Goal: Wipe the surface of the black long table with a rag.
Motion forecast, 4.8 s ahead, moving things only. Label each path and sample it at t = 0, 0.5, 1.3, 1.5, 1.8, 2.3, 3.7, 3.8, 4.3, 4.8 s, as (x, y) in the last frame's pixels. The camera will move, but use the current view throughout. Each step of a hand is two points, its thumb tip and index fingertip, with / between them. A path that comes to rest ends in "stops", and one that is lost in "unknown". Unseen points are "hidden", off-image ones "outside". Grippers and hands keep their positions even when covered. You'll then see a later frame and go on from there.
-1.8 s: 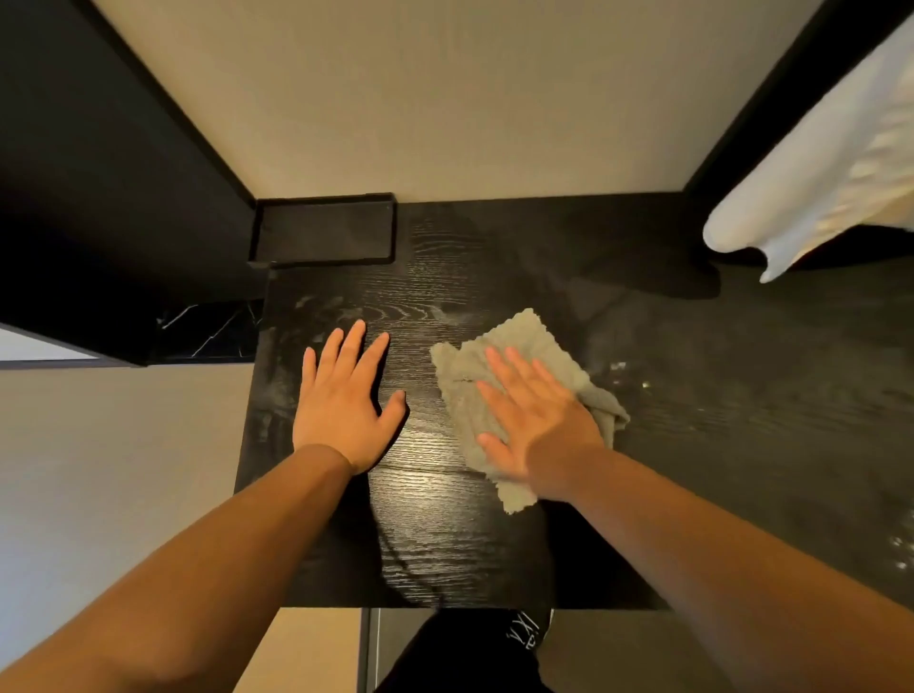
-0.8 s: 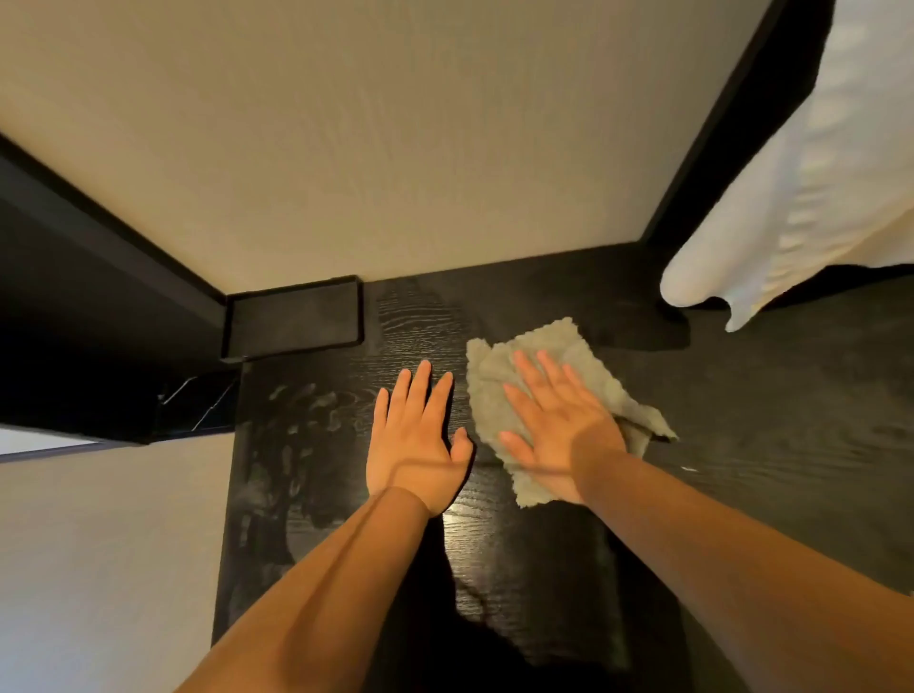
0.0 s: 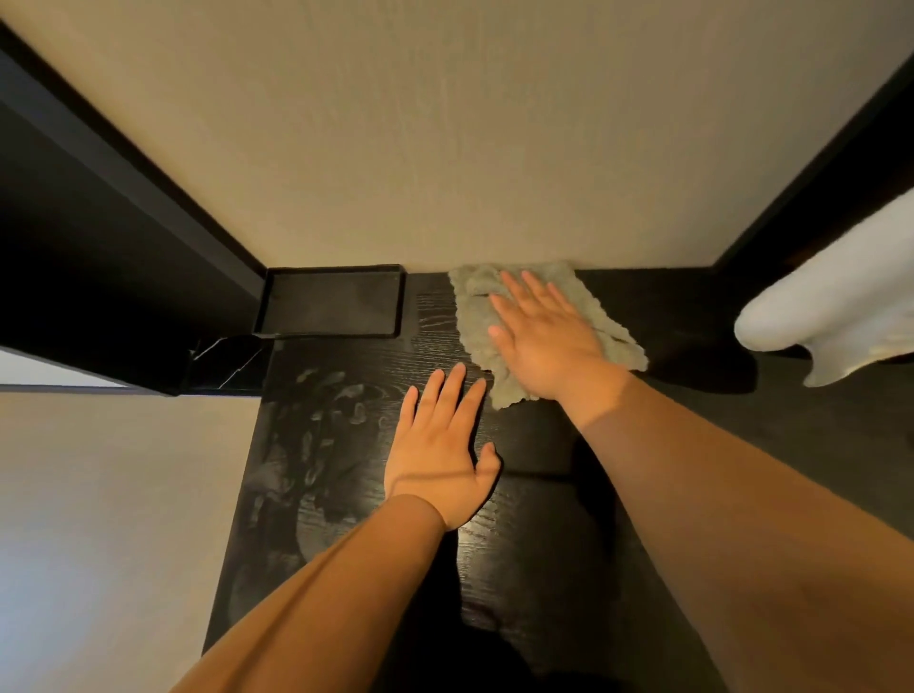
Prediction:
gray-green cleaning rag: (536, 327) (573, 338) (619, 365) (677, 353) (653, 397) (661, 436) (651, 467) (651, 458) (656, 475) (674, 520)
right hand: (494, 320)/(494, 286) (527, 334)/(539, 293) (566, 366)/(591, 319) (624, 346)/(653, 301) (597, 392)/(629, 344) (602, 432)/(631, 378) (586, 466)/(614, 401) (583, 451)/(617, 389) (587, 472)/(627, 410) (601, 516)/(638, 450)

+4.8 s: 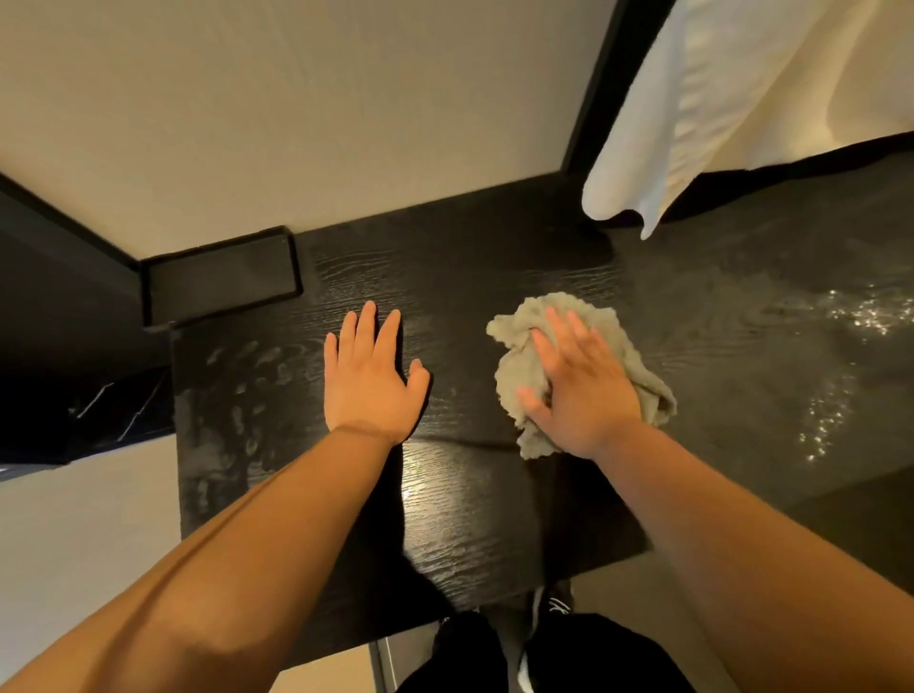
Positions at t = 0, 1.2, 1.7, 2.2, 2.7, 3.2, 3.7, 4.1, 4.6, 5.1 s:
gray-green cleaning rag: (576, 373) (595, 407) (600, 434) (619, 474) (628, 476) (652, 467) (667, 467) (637, 478) (647, 474) (651, 467)
left hand: (415, 359)/(390, 310) (483, 456)/(446, 403) stops
right hand: (521, 390)/(537, 331) (552, 438)/(541, 374) (556, 460)/(547, 395) (575, 515)/(571, 446) (582, 509)/(589, 442) (602, 506)/(604, 441) (629, 501)/(624, 441) (589, 515)/(583, 444) (595, 502)/(596, 430) (598, 481)/(601, 412)

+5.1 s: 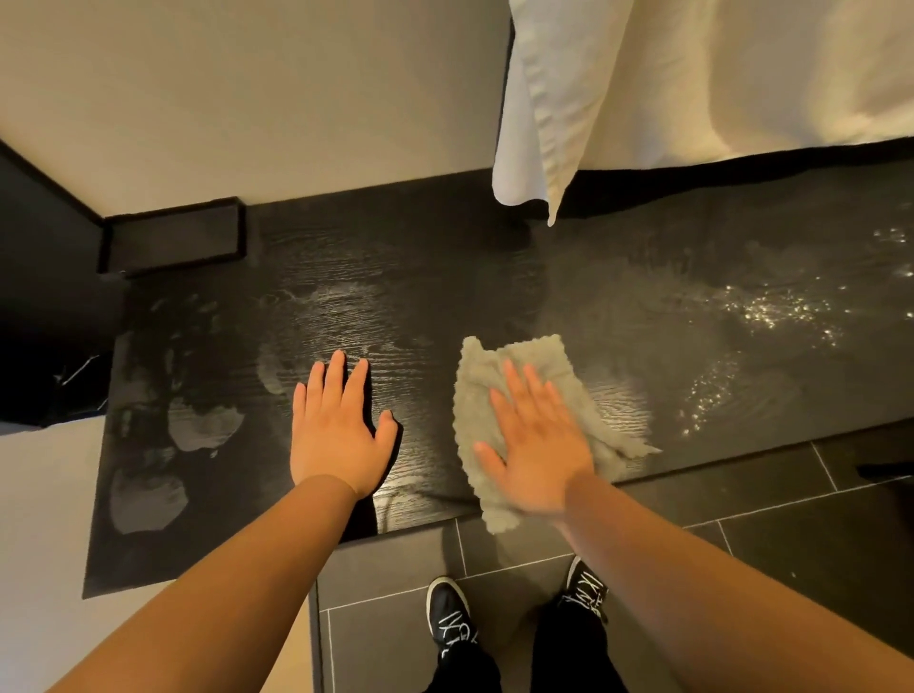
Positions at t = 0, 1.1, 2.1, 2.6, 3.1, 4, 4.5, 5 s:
gray-green cleaning rag: (533, 427) (572, 387) (583, 365) (596, 318) (586, 301) (582, 243) (634, 236) (628, 242)
left hand: (386, 407)/(359, 360) (503, 368)/(474, 322) (505, 368)/(472, 324) (501, 368)/(472, 324) (501, 367)/(474, 321) (495, 294)/(470, 254) stops
right hand: (480, 434)/(498, 378) (527, 414)/(516, 367) (549, 396)/(529, 353) (563, 343)/(551, 302) (549, 325)/(540, 283) (537, 247)/(545, 210) (585, 230)/(607, 212) (581, 234)/(604, 212)

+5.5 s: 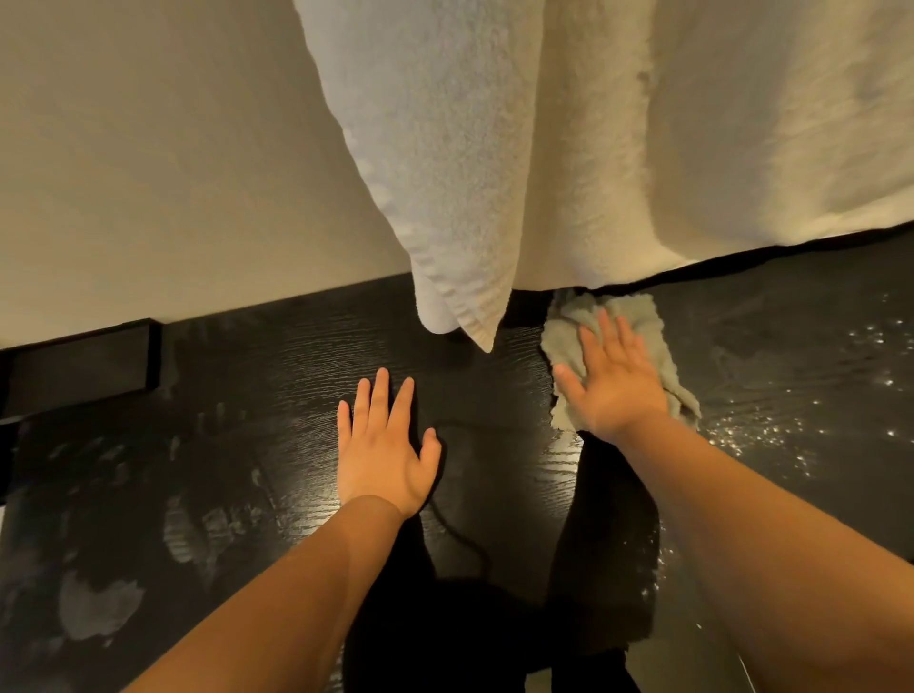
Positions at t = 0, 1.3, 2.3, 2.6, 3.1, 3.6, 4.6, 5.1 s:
gray-green cleaning rag: (614, 366) (603, 433) (639, 347) (687, 317) (692, 324) (698, 342) (691, 397) (705, 415)
left hand: (430, 426)/(404, 379) (513, 399)/(461, 357) (519, 390)/(476, 343) (520, 391)/(477, 345) (520, 390)/(475, 344) (520, 390)/(477, 343) (529, 393)/(481, 346) (522, 391)/(483, 348)
right hand: (560, 361)/(587, 324) (562, 464)/(556, 405) (595, 373)/(582, 322) (638, 321)/(642, 285) (644, 335)/(641, 289) (651, 360)/(644, 314) (648, 418)/(643, 360) (657, 431)/(660, 374)

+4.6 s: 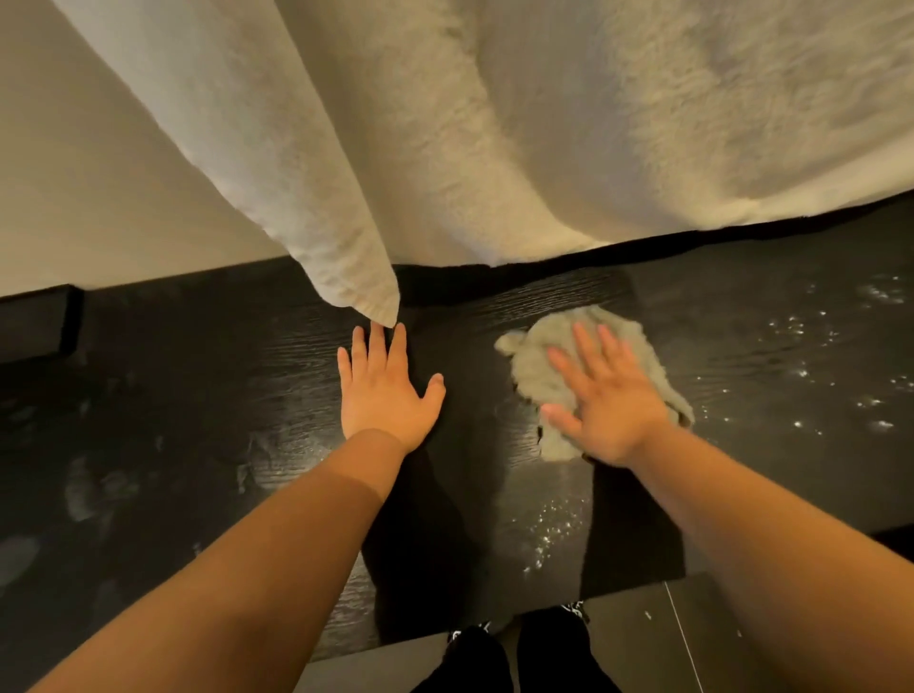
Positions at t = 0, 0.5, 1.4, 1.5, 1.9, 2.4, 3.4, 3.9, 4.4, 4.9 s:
gray-green cleaning rag: (593, 380) (605, 398) (616, 447) (627, 435) (583, 483) (528, 538) (523, 548) (572, 540) (570, 541) (646, 518)
left hand: (435, 371)/(394, 323) (429, 369)/(396, 325) (426, 509)/(419, 448) (426, 509)/(419, 446) (422, 515)/(410, 455) (420, 559)/(401, 493) (427, 559)/(404, 495) (426, 560)/(403, 494) (427, 563)/(403, 496) (536, 517)/(508, 453)
right hand: (545, 399)/(554, 342) (556, 412)/(571, 357) (570, 461)/(575, 413) (577, 439)/(591, 391) (546, 499)/(545, 448) (494, 570)/(485, 503) (469, 588)/(484, 505) (524, 581)/(528, 500) (525, 585)/(523, 511) (595, 539)/(600, 471)

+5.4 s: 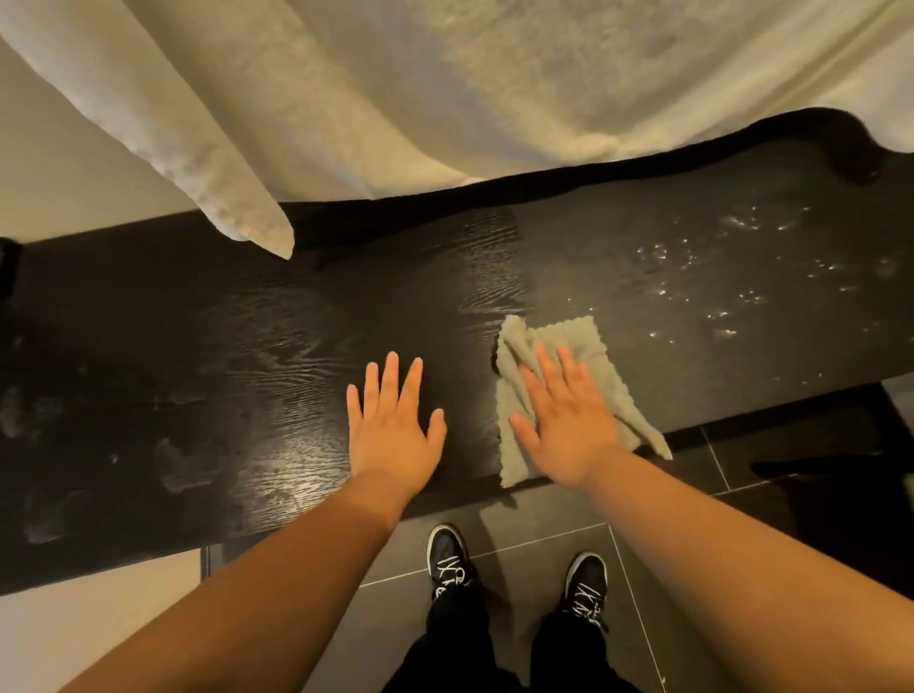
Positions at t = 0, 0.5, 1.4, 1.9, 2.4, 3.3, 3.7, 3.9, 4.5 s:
gray-green cleaning rag: (564, 399) (626, 379) (680, 355) (642, 371) (600, 372) (579, 365) (602, 336) (588, 364) (591, 328)
left hand: (435, 408)/(411, 361) (491, 384)/(462, 342) stops
right hand: (516, 407)/(528, 360) (574, 382)/(585, 336) (633, 366)/(636, 324) (602, 396)/(597, 344) (564, 401)/(555, 344) (545, 397)/(532, 347) (556, 366)/(555, 313) (557, 401)/(535, 350) (552, 355)/(543, 304)

